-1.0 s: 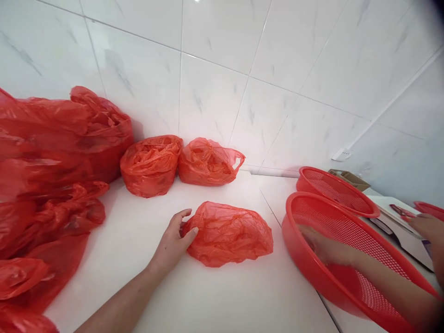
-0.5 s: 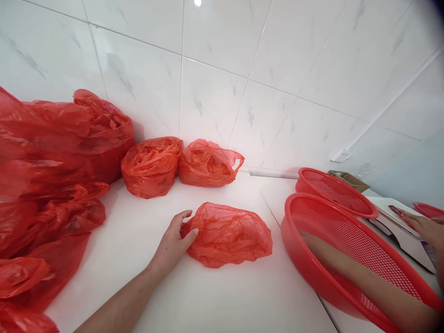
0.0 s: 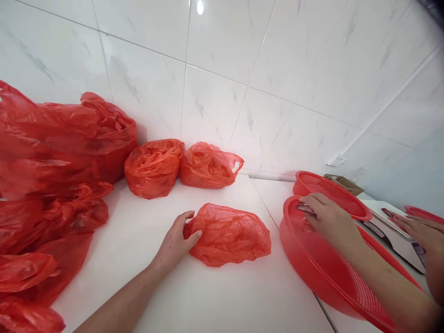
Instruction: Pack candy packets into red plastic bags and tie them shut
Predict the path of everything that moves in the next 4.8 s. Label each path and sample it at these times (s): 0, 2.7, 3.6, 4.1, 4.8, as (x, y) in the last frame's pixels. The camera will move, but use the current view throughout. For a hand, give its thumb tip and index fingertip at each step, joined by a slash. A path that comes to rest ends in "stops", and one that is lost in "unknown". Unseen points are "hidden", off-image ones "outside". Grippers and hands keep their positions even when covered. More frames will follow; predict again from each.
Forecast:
red plastic bag: (229, 236) (229, 235) (224, 237) (224, 237) (220, 220)
handful of candy packets: (305, 209) (223, 233) (223, 233) (223, 233) hidden
left hand: (199, 229)/(195, 213) (197, 230)/(195, 213) (195, 227)/(191, 211) (196, 224)/(193, 213) (171, 185)/(165, 168)
right hand: (303, 209)/(294, 204) (319, 214)/(315, 216) (254, 215)/(257, 204) (252, 218)/(244, 218) (265, 213)/(265, 210)

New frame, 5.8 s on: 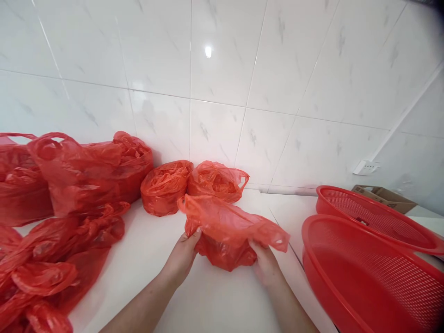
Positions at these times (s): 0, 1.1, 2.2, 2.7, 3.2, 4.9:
red plastic bag: (225, 233) (235, 269) (221, 273) (220, 274) (222, 267) (216, 251)
left hand: (203, 227)/(209, 225) (200, 238)/(201, 233) (210, 251)/(210, 229) (206, 240)/(208, 246) (213, 255)/(211, 260) (215, 261)/(211, 229)
right hand: (253, 237)/(248, 227) (281, 237)/(280, 255) (221, 231)/(222, 244) (231, 231)/(215, 242) (228, 246)/(220, 238) (223, 246)/(221, 223)

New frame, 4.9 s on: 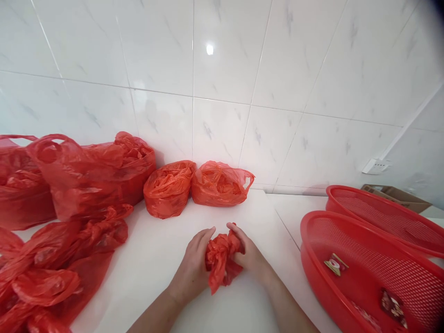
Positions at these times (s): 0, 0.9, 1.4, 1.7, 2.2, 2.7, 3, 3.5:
red plastic bag: (223, 257) (232, 257) (210, 235) (189, 233) (143, 258) (121, 261) (107, 274) (86, 293)
bunch of tied red bags: (49, 277) (49, 277) (49, 277) (49, 277) (49, 277) outside outside outside
left hand: (222, 268)/(218, 234) (215, 256)/(223, 240) (199, 244)/(205, 237) (180, 240)/(185, 239) (143, 289)/(148, 253) (119, 287)/(117, 262) (96, 295)/(98, 269) (49, 279)/(0, 250)
right hand: (231, 253)/(228, 227) (253, 228)/(252, 222) (246, 233)/(246, 227) (246, 236)/(244, 231) (245, 238)/(243, 234) stops

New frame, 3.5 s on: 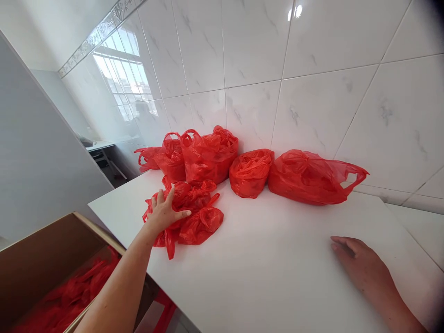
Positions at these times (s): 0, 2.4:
bunch of tied red bags: (169, 217) (76, 290)
left hand: (190, 209)/(174, 188) (82, 249)/(57, 255)

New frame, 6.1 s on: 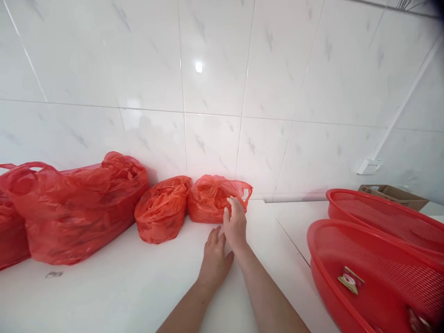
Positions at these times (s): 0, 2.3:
bundle of empty red bags: (216, 198) (220, 264)
right hand: (229, 209)/(228, 198) (234, 246)/(232, 244)

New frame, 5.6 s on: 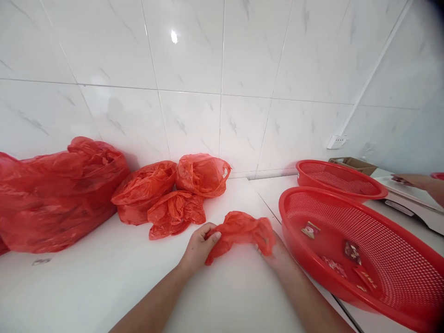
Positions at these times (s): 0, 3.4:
red plastic bag: (240, 231) (219, 251)
right hand: (253, 228)/(252, 227) (233, 255)/(229, 235)

